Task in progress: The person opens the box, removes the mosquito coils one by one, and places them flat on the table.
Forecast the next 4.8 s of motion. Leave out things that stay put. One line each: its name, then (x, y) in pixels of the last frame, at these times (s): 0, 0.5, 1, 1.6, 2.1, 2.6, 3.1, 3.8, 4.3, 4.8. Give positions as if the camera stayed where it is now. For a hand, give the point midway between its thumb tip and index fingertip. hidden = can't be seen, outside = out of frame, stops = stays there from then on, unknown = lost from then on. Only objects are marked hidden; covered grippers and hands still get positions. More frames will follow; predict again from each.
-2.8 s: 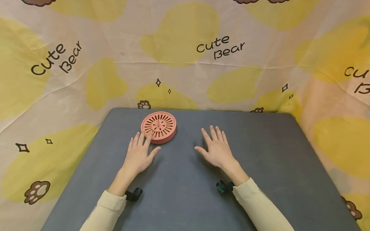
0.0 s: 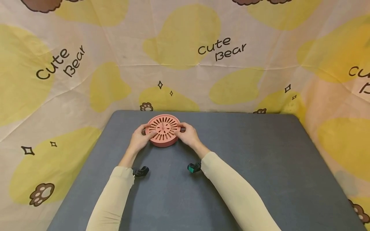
round pink box base: (164, 133) (169, 134) (177, 136) (186, 139) (195, 140) (202, 141) (207, 143) stops
pink slotted lid: (164, 128) (169, 129) (177, 131) (186, 134) (195, 135) (201, 137) (207, 138) stops
left hand: (151, 128) (156, 129) (164, 130) (174, 132) (181, 134) (188, 135) (192, 137) stops
right hand: (173, 128) (179, 128) (186, 129) (196, 131) (203, 134) (210, 135) (215, 137) (220, 135) (211, 133) (203, 134)

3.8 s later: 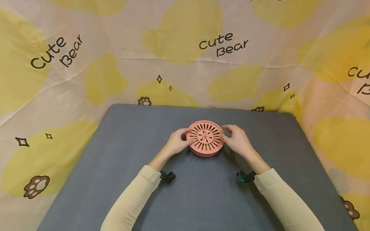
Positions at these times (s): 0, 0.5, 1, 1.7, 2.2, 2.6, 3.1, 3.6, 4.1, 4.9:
pink slotted lid: (205, 137) (205, 137) (205, 137) (204, 137) (208, 136) (220, 135) (235, 131) (242, 126) stops
right hand: (218, 132) (210, 129) (202, 130) (201, 132) (205, 131) (217, 130) (234, 124) (241, 120) (239, 121) (243, 122)

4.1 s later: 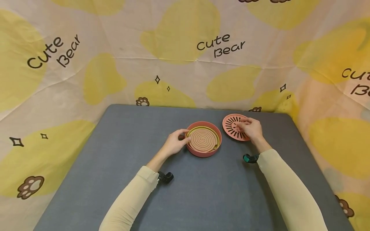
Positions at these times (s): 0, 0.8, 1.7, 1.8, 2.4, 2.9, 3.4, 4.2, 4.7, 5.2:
right hand: (237, 121) (240, 122) (222, 121) (219, 121) (202, 126) (195, 129) (195, 131) (195, 133) (197, 131) (199, 130)

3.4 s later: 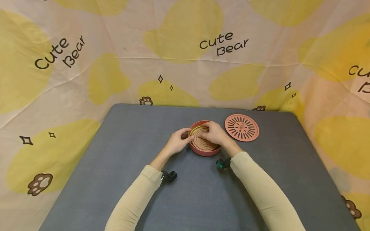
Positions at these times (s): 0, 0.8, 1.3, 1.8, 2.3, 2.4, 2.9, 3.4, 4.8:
tan spiral mosquito coil: (205, 139) (205, 139) (205, 138) (207, 138) (211, 132) (213, 131) (229, 129) (253, 133) (278, 143)
right hand: (198, 130) (198, 132) (200, 130) (202, 128) (208, 121) (210, 120) (228, 117) (254, 122) (279, 135)

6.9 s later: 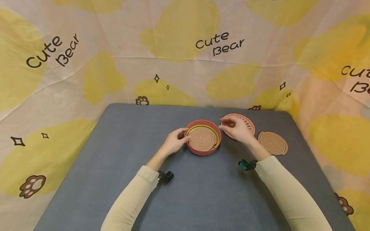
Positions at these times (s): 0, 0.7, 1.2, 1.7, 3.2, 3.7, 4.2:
right hand: (218, 123) (200, 125) (194, 127) (193, 130) (193, 131) (196, 130) (197, 126)

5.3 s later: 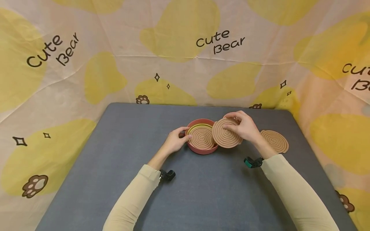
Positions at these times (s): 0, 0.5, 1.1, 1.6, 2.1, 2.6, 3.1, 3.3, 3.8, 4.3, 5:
tan spiral mosquito coil: (227, 133) (242, 139) (249, 150) (251, 152) stops
right hand: (222, 122) (239, 128) (245, 138) (245, 141) (247, 142) (244, 135) (229, 130) (224, 128) (211, 125) (202, 124) (194, 128)

